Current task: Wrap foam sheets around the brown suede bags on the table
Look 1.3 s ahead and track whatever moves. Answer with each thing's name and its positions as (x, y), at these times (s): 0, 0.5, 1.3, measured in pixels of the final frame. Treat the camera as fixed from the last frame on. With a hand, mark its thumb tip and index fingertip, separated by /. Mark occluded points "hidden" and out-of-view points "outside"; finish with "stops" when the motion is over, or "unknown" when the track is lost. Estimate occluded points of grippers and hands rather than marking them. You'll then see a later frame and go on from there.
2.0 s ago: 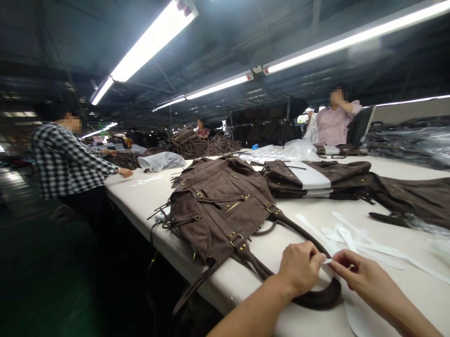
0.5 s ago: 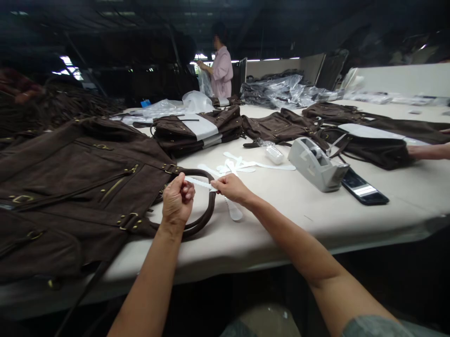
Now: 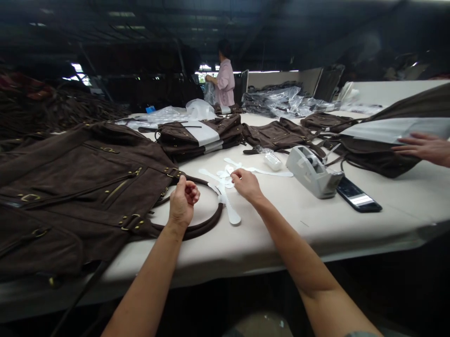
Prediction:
brown suede bag: (77, 201) (105, 192) (104, 196)
left hand: (187, 174)/(194, 187) (225, 207)/(222, 187) (210, 204)/(217, 196)
right hand: (234, 175)/(231, 178) (238, 183)/(235, 184) (240, 171)/(242, 169)

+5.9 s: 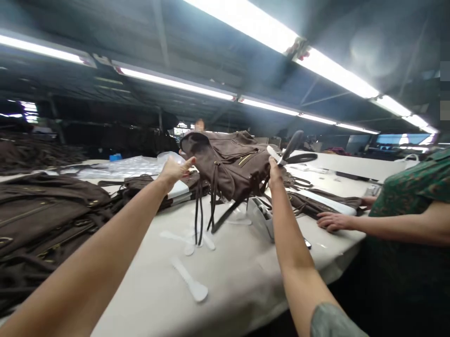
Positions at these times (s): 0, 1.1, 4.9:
brown suede bag: (231, 167) (234, 187) (234, 187)
brown suede bag: (46, 211) outside (0, 257)
right hand: (270, 161)/(271, 163) (83, 258)/(92, 245) (151, 218)/(151, 195)

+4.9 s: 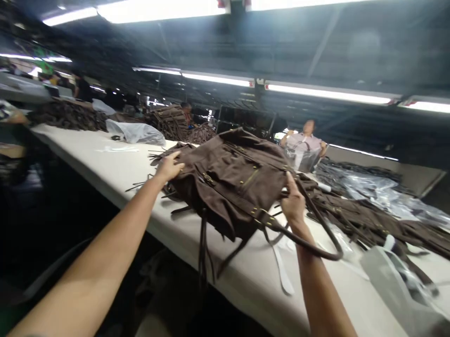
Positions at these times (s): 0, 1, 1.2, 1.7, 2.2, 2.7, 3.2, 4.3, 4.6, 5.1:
brown suede bag: (232, 183) (214, 187) (224, 183) (233, 187) (237, 197) (231, 193) (230, 190) (229, 199) (234, 194) (234, 194)
white foam strip: (283, 271) (283, 271) (283, 271) (278, 243) (314, 242) hidden hidden hidden hidden hidden
white foam strip: hidden hidden hidden hidden hidden (270, 214) (268, 219) (280, 221) (283, 218) (291, 222)
left hand: (186, 165)/(182, 158) (248, 220)/(247, 221) (239, 199)/(235, 201) (269, 217)/(264, 211) (291, 239)/(287, 235) (257, 192)/(262, 191) (260, 190)/(269, 195) (289, 224)/(288, 234) (291, 224)/(286, 227) (286, 217)/(280, 226)
right hand: (273, 199)/(278, 183) (293, 237)/(291, 230) (287, 237)/(288, 233) (277, 256)/(275, 240) (310, 232)/(304, 232) (280, 223)/(279, 219) (277, 228)/(279, 227) (282, 223)/(283, 230) (288, 222)/(285, 228) (297, 224)/(292, 221)

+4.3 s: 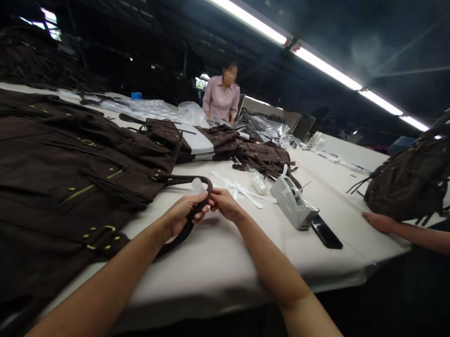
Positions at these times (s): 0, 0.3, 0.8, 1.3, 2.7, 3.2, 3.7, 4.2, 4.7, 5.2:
brown suede bag: (70, 192) (80, 177) (80, 177) (69, 175) (58, 172) (63, 172) (75, 172) (91, 172) (70, 169) (64, 179)
white foam strip: (200, 188) (203, 183) (213, 186) (205, 179) (203, 188) (205, 194) (204, 191) (206, 193) (201, 192) (204, 190)
left hand: (212, 188)/(212, 200) (213, 187)/(209, 192) (206, 181)/(201, 194) (208, 185)/(205, 186) (202, 182)/(199, 186) (206, 186)/(205, 188) (205, 186)/(203, 191) (208, 192)/(204, 194) (204, 188)/(200, 196) (203, 187)/(200, 189)
right hand: (203, 189)/(207, 196) (210, 186)/(209, 193) (219, 187)/(214, 183) (207, 184)/(208, 185) (198, 185)/(202, 191) (200, 190)/(208, 193) (202, 188)/(203, 193) (202, 194)/(201, 195) (198, 188)/(204, 199) (205, 185)/(206, 195)

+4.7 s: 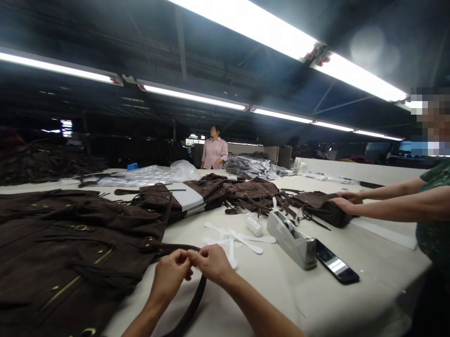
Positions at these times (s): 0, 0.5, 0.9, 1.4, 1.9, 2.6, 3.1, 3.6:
brown suede bag: (63, 271) (53, 285) (66, 282) (58, 280) outside (27, 316) (109, 284) (35, 313)
white foam strip: (193, 257) (195, 255) (203, 258) (198, 259) (193, 287) (203, 333) hidden hidden
left hand: (195, 252)/(192, 263) (193, 251)/(191, 255) (204, 254)/(198, 259) (200, 254)/(192, 268) (185, 271)/(179, 295) (201, 313)/outside (220, 286)/(216, 311) outside
right hand: (190, 253)/(197, 265) (196, 248)/(199, 259) (200, 249)/(203, 260) (197, 251)/(202, 261) (199, 272)/(203, 287) (210, 310)/(212, 333) (221, 315)/(214, 297) (207, 330)/(212, 329)

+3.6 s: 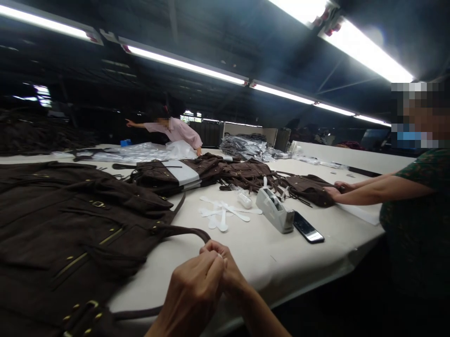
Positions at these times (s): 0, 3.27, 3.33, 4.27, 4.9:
brown suede bag: (70, 248) (246, 172) stops
brown suede bag: (128, 187) (128, 187) (128, 187) outside outside
left hand: (223, 268)/(223, 283) (184, 197)/(181, 190) (170, 208)/(170, 202) (40, 242)/(60, 234) (29, 275)/outside

